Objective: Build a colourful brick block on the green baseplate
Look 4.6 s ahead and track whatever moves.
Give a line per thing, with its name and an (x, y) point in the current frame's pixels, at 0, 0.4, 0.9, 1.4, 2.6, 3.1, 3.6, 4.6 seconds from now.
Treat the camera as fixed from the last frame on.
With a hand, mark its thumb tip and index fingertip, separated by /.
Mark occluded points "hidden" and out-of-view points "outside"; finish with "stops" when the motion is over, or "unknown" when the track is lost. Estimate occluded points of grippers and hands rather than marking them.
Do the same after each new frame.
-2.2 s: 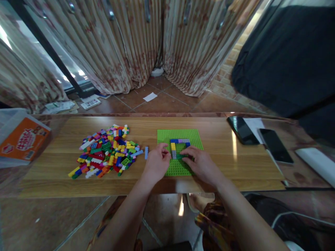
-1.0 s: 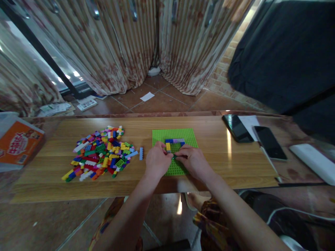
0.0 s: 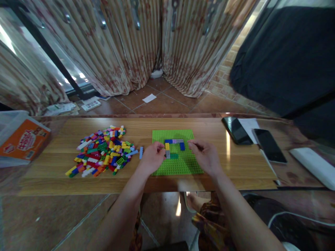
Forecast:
small dark green brick: hidden hidden hidden hidden hidden (140, 139) (138, 141) (134, 146)
left hand: (164, 151)/(166, 149) (172, 153)/(162, 145) (173, 155)/(160, 144) (161, 149)/(156, 144) (99, 145)/(99, 141) (137, 142)/(142, 144) (136, 146)/(138, 150) (76, 162)/(86, 152)
right hand: (189, 144)/(186, 144) (192, 141)/(189, 142) (186, 145)/(183, 146) (166, 146)/(165, 146) (154, 150)/(151, 152) (144, 162)/(141, 166) (147, 161)/(144, 164) (141, 166)/(140, 167)

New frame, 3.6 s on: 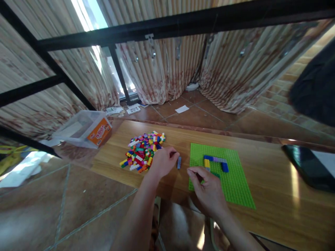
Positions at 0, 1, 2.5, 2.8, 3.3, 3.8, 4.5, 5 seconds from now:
small lilac brick: hidden hidden hidden hidden hidden hidden (164, 152) (171, 150)
left hand: (178, 154)/(178, 157) (129, 155)/(135, 148) (150, 148)/(155, 147) (161, 156)/(162, 152) (156, 152)/(159, 151) (159, 154)/(162, 150) (164, 151)/(164, 152) (172, 152)/(172, 151)
right hand: (190, 172)/(186, 173) (183, 175)/(180, 175) (183, 175)/(180, 177) (183, 175)/(180, 177) (184, 174)/(181, 177) (184, 175)/(181, 177) (185, 173)/(181, 175) (186, 165)/(183, 164)

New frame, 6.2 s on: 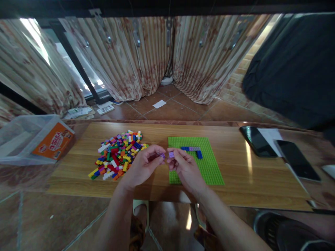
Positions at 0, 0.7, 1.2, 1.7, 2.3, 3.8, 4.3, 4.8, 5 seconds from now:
small lilac brick: (171, 155) (211, 155) (201, 162) stops
left hand: (166, 158)/(166, 157) (139, 155)/(140, 154) (142, 156)/(143, 151) (167, 153)/(169, 150) (191, 173)/(195, 162) (201, 179)/(198, 167) (194, 172)/(196, 162) (174, 155)/(177, 147) (151, 144)/(152, 138)
right hand: (174, 151)/(167, 152) (208, 157)/(207, 153) (201, 164)/(197, 163) (199, 163)/(195, 162) (219, 152)/(213, 152) (199, 163)/(194, 164) (209, 155)/(205, 153) (200, 162)/(197, 159) (194, 167)/(190, 163)

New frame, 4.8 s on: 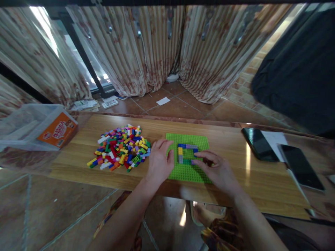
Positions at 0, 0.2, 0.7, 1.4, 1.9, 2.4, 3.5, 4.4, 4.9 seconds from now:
small dark green brick: hidden hidden hidden (147, 146) (157, 143) (196, 169) (199, 159) (199, 157) hidden
left hand: (170, 151)/(174, 143) (148, 138)/(150, 132) (116, 137)/(118, 135) (144, 147)/(148, 140) (155, 140)/(157, 140) (195, 165)/(194, 163) (190, 166)/(195, 158) (196, 169)/(200, 158) (197, 171)/(200, 161)
right hand: (196, 160)/(194, 157) (190, 164)/(186, 160) (192, 162)/(188, 161) (191, 162)/(189, 160) (198, 154)/(195, 152) (198, 175)/(193, 165) (203, 162)/(202, 157) (203, 154)/(202, 157) (200, 153)/(201, 157)

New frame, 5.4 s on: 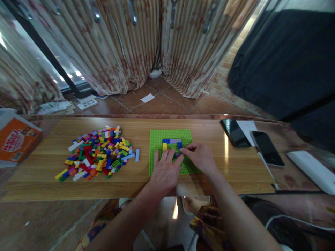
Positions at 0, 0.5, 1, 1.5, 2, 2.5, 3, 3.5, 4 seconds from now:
left hand: (181, 166)/(183, 156) (179, 163)/(183, 156) (178, 162)/(184, 156) (156, 149)/(157, 139) (160, 152)/(160, 139) (162, 158)/(166, 140) (152, 153)/(156, 141) (134, 163)/(140, 152) (129, 163)/(136, 154)
right hand: (181, 148)/(185, 152) (181, 149)/(185, 153) (184, 145)/(187, 152) (186, 143)/(182, 141) (183, 144)/(181, 139) (180, 144)/(176, 142) (181, 143)/(180, 140) (173, 141)/(171, 140) (172, 143)/(171, 142)

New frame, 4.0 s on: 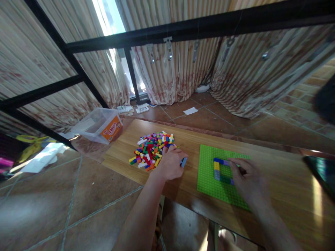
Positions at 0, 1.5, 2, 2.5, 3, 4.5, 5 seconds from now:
white brick: hidden (173, 138) (222, 171) (244, 165) (225, 163) (227, 160) (225, 160)
left hand: (181, 167)/(188, 161) (174, 142)/(171, 137) (227, 170)/(224, 168) (176, 146)/(177, 144) (179, 148)/(182, 145) (211, 171)/(219, 161) (211, 172)/(219, 162)
right hand: (231, 163)/(227, 161) (219, 161)/(215, 160) (223, 162)/(219, 163) (250, 165)/(248, 164) (231, 163)/(227, 164) (234, 160)/(231, 156) (230, 161)/(228, 159)

